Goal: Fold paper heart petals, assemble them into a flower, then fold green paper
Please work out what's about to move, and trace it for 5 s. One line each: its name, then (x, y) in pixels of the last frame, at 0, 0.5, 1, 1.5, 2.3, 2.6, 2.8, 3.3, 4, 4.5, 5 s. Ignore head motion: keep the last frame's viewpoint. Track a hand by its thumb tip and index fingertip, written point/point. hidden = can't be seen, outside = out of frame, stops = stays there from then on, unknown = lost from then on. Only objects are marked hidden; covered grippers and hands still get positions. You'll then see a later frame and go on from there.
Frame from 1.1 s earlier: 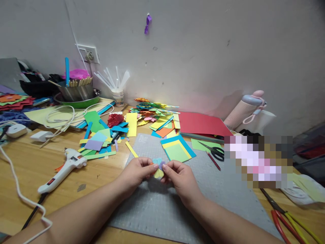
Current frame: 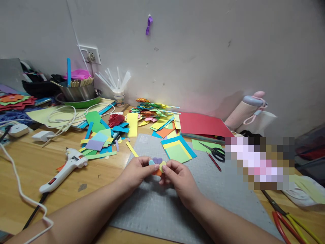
left hand: (161, 166)/(157, 172) (162, 164)/(158, 170) (161, 163)/(154, 171) (161, 165)/(155, 172) (161, 164)/(157, 168) (161, 165)/(157, 170) (161, 166)/(158, 170) (161, 166)/(157, 170) (159, 160)/(156, 165) (159, 164)/(155, 165) (160, 162)/(156, 160)
right hand: (162, 165)/(164, 173) (162, 164)/(166, 173) (162, 165)/(164, 173) (162, 166)/(165, 174) (164, 163)/(165, 169) (164, 163)/(164, 170) (164, 164)/(164, 170) (164, 165)/(164, 171) (162, 163)/(159, 169) (161, 164)/(159, 168) (161, 163)/(159, 171)

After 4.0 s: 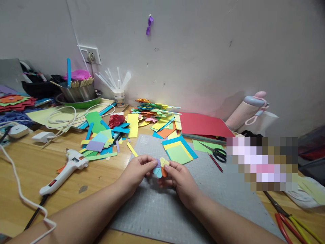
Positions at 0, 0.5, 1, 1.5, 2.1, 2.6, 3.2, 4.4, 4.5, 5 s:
multicolored paper heart-petal flower: (161, 167) (161, 166) (160, 170) (162, 171) (161, 167) (161, 170) (162, 169) (163, 152) stops
left hand: (160, 162)/(157, 167) (160, 166)/(156, 167) (161, 164)/(158, 162) (162, 167)/(158, 166) (160, 162)/(155, 171) (163, 169)/(155, 178) (161, 162)/(159, 173) (164, 150)/(158, 157) (164, 151)/(157, 158) (165, 153)/(159, 159)
right hand: (163, 165)/(160, 171) (163, 166)/(160, 169) (162, 164)/(160, 172) (162, 165)/(161, 171) (164, 166)/(163, 173) (163, 167)/(164, 177) (164, 169)/(164, 174) (165, 149)/(166, 155) (164, 149)/(166, 156) (164, 149)/(169, 157)

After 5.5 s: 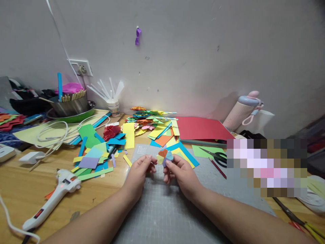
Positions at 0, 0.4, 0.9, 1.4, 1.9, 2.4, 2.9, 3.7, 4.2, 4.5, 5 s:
multicolored paper heart-petal flower: (165, 158) (167, 155) (161, 164) (160, 166) (161, 165) (160, 168) (161, 168) (163, 169) (162, 164) stops
left hand: (154, 156)/(156, 163) (154, 155)/(149, 169) (163, 164)/(158, 171) (163, 165)/(157, 171) (161, 161)/(159, 169) (163, 168)/(155, 172) (167, 169)/(159, 174) (161, 164)/(158, 170) (158, 161)/(156, 168) (147, 154)/(149, 165) (158, 163)/(156, 168)
right hand: (165, 160)/(167, 165) (168, 157)/(169, 164) (165, 161)/(168, 168) (163, 165)/(166, 171) (165, 162)/(168, 168) (166, 164)/(166, 167) (162, 169)/(165, 170) (162, 166)/(167, 172) (161, 167)/(162, 171) stops

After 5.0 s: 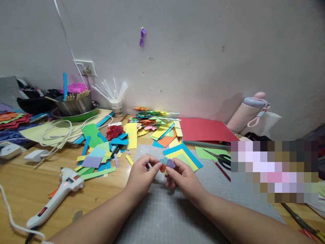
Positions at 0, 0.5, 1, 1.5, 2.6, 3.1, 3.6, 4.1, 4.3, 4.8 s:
left hand: (162, 163)/(160, 169) (139, 147)/(141, 158) (134, 147)/(142, 148) (161, 160)/(161, 160) (165, 164)/(158, 170) (163, 162)/(158, 167) (164, 163)/(157, 168) (165, 164)/(159, 169) (166, 165)/(160, 170) (163, 162)/(158, 170)

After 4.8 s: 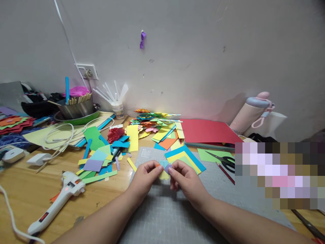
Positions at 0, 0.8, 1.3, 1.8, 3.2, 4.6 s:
multicolored paper heart-petal flower: (164, 169) (158, 164) (165, 169) stops
left hand: (165, 165)/(159, 174) (162, 163)/(153, 170) (165, 165)/(159, 174) (168, 170)/(162, 175) (170, 172)/(167, 177) (170, 170)/(167, 174)
right hand: (167, 166)/(171, 174) (180, 171)/(185, 179) (169, 167)/(173, 175) (168, 168)/(173, 176) (168, 167)/(170, 173) (168, 169)/(170, 169)

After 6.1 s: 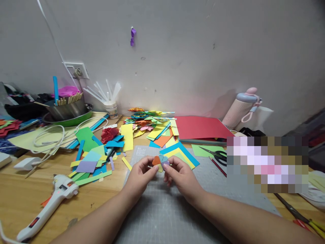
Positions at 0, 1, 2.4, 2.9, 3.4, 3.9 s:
left hand: (161, 166)/(161, 163) (162, 168)/(158, 173) (161, 166)/(156, 173) (155, 160)/(157, 169) (164, 168)/(161, 172) (156, 161)/(154, 165)

